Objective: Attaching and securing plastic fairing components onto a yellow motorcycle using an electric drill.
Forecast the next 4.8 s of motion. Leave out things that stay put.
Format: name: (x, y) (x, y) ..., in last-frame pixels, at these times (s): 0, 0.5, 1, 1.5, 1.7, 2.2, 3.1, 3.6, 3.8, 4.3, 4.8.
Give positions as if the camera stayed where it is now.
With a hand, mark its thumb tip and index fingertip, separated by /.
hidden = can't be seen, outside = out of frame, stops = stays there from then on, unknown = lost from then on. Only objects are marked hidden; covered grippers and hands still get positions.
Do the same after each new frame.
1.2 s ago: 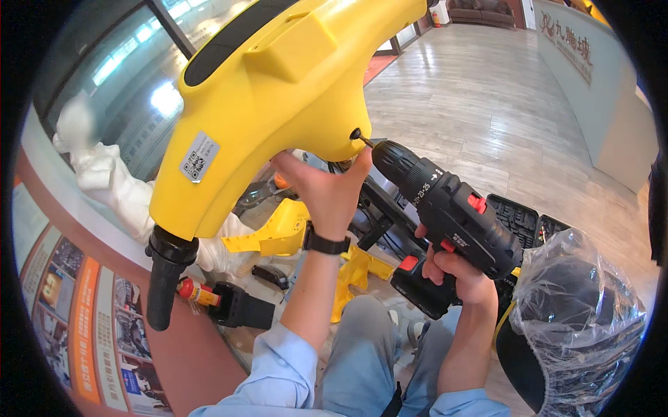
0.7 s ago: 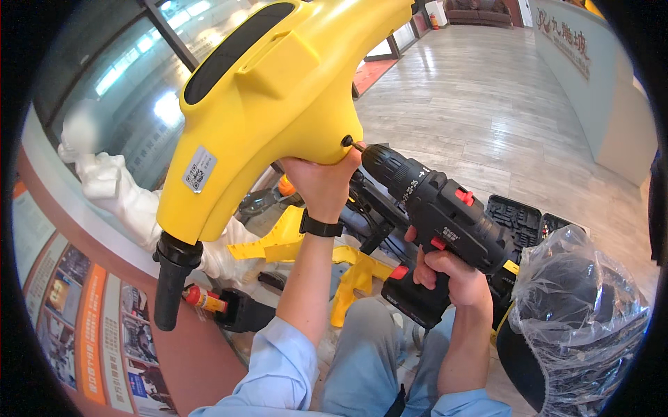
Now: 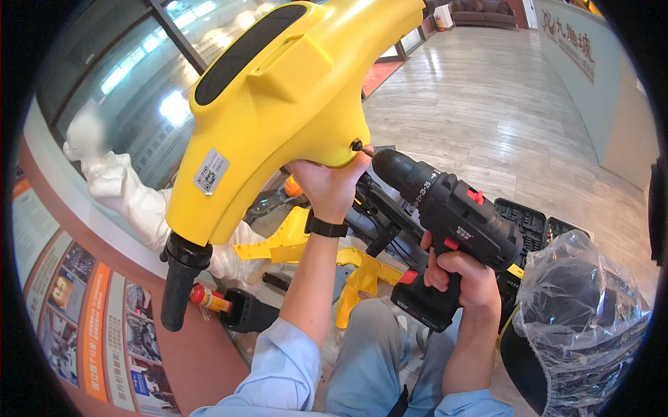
left hand: (367, 152)/(331, 124) (366, 155)/(318, 125) (367, 155)/(318, 127) (368, 153)/(321, 128) (368, 152)/(318, 127) (369, 148)/(341, 135) (365, 148)/(350, 143) (365, 147)/(350, 141) (364, 147)/(349, 141) (368, 149)/(344, 139) (365, 159)/(337, 135)
right hand: (441, 265)/(424, 243) (441, 266)/(422, 244) (438, 266)/(420, 242) (434, 265)/(419, 240) (436, 264)/(420, 240) (423, 252)/(427, 234) (427, 253)/(431, 234) (429, 246)/(433, 230) (425, 247)/(430, 232) (426, 245)/(428, 231) (442, 251)/(441, 232)

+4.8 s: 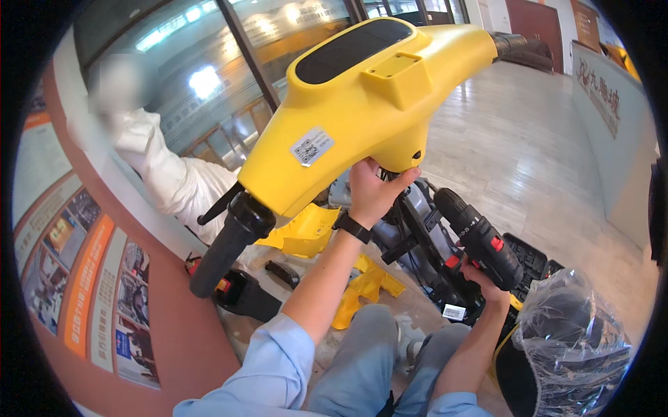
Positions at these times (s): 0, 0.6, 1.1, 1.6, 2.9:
black cordless drill: (479, 240) (471, 246) (475, 254) (479, 262) (436, 259)
yellow handlebar fairing: (362, 104) (363, 101) (374, 121) (370, 98) (366, 100)
left hand: (415, 171)/(393, 144) (341, 157)/(335, 131) (331, 258)/(314, 241) (294, 188)/(263, 145) (327, 196)/(307, 168)
right hand: (460, 266)/(462, 249) (472, 265)/(453, 248) (474, 272)/(457, 253) (472, 285)/(454, 262) (443, 281)/(420, 268)

